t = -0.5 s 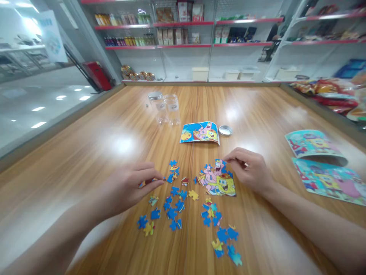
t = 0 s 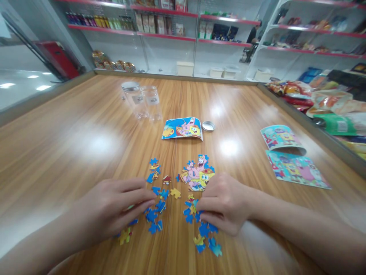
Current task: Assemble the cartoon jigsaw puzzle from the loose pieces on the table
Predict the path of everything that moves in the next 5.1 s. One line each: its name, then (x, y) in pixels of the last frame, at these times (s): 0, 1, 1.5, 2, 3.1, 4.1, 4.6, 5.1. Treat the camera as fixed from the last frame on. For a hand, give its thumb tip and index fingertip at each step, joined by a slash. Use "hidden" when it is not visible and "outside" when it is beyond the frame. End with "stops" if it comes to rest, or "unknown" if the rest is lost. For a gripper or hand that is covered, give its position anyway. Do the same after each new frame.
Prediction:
left hand: (152, 204)/(162, 203) (165, 144)/(164, 147) (155, 139)/(138, 140) (126, 180)/(119, 172) (164, 177)/(168, 173) (169, 186)/(166, 180) (164, 178)/(167, 179) (166, 178)/(167, 177)
right hand: (206, 214)/(208, 215) (202, 202)/(200, 198) (205, 178)/(203, 178) (205, 178)/(202, 178) (205, 172)/(203, 173) (206, 174)/(198, 173) stops

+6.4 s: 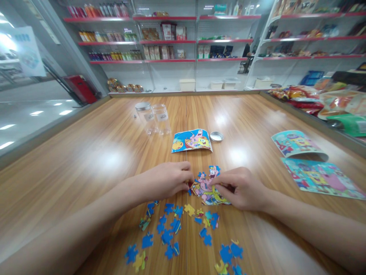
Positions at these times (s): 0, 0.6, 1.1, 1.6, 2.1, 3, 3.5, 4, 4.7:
red and brown puzzle piece: (189, 186) (187, 182) (191, 188) (194, 192) (193, 192) (197, 195) stops
left hand: (189, 186)/(191, 187) (189, 189)/(187, 186) (201, 205)/(200, 188) (199, 203)/(201, 193) (199, 205)/(202, 194) (195, 202)/(202, 198) (194, 200)/(201, 194) (197, 199)/(200, 191) (198, 200)/(200, 192)
right hand: (219, 188)/(211, 187) (212, 199)/(202, 192) (212, 196)/(204, 187) (211, 195)/(205, 187) (212, 195)/(204, 187) (224, 171)/(214, 174) (226, 172)/(213, 175) (224, 173)/(213, 175) (224, 174)/(213, 175)

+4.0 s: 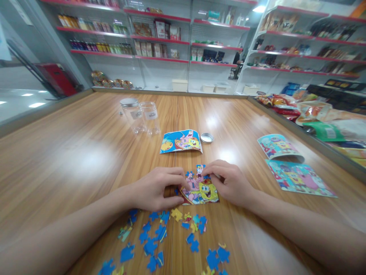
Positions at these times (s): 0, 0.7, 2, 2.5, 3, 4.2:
blue and orange puzzle piece: hidden hidden (158, 188) (158, 188) (158, 188) (168, 188)
plain blue puzzle piece: (89, 214) (89, 214) (89, 214) (86, 212) (125, 212) (125, 212)
left hand: (185, 202)/(189, 194) (186, 203)/(189, 195) (162, 165)/(161, 164) (107, 208)/(99, 207) (154, 168)/(141, 174) (165, 194)/(169, 186)

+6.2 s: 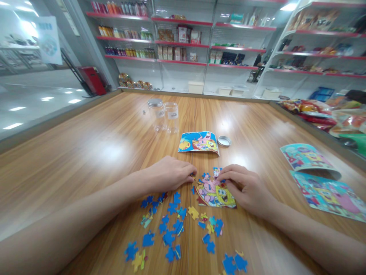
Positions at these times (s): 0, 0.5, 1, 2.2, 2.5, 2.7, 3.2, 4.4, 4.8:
blue and orange puzzle piece: (193, 179) (194, 177) (197, 181) (198, 185) (199, 184) (199, 185) (197, 184) stops
left hand: (193, 179)/(192, 176) (192, 179)/(193, 174) (195, 184)/(196, 179) (195, 187)/(193, 184) (196, 186)/(192, 184) (196, 186)/(193, 184) (188, 183)/(200, 190) (187, 187)/(197, 190) (190, 188)/(194, 190)
right hand: (228, 181)/(218, 183) (228, 182)/(218, 184) (227, 182)/(218, 183) (216, 205)/(204, 194) (215, 204)/(204, 193) (215, 205)/(204, 194) (227, 186)/(218, 186) (221, 185)/(222, 189) (221, 185)/(220, 187)

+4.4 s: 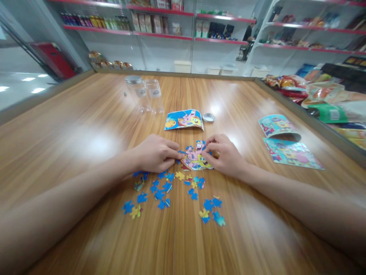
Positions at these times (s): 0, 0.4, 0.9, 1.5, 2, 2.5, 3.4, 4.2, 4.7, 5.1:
left hand: (174, 159)/(184, 162) (177, 159)/(181, 162) (178, 161)/(179, 163) (177, 161)/(180, 163) (178, 161)/(180, 164) (176, 159)/(179, 164) (174, 158)/(174, 165) (176, 160)/(176, 165) (186, 172)/(178, 165) (186, 170)/(179, 165)
right hand: (204, 155)/(205, 158) (204, 155)/(204, 157) (203, 154)/(204, 157) (204, 154)/(203, 156) (205, 155)/(207, 157) (208, 154)/(211, 158) (209, 154)/(212, 159) (199, 164)/(198, 159) (198, 169)/(197, 159) (198, 171)/(196, 159)

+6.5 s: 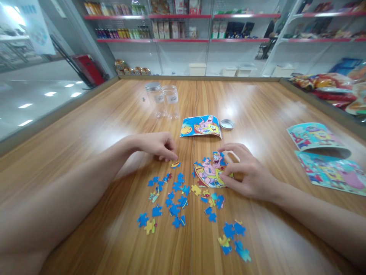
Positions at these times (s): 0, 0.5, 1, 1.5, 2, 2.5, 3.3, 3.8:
blue puzzle piece with yellow stripe: (176, 164) (176, 164) (176, 165) (177, 164) (179, 164) (191, 170) hidden hidden
left hand: (176, 161)/(165, 163) (178, 153)/(160, 159) (179, 163)/(166, 160) (178, 166)/(179, 164) (179, 166)/(175, 163) (189, 176)/(187, 172) (189, 190)/(190, 188) (180, 185)/(181, 180)
right hand: (223, 176)/(225, 180) (222, 176)/(225, 179) (222, 177)/(226, 182) (225, 172)/(225, 174) (226, 168)/(226, 172) stops

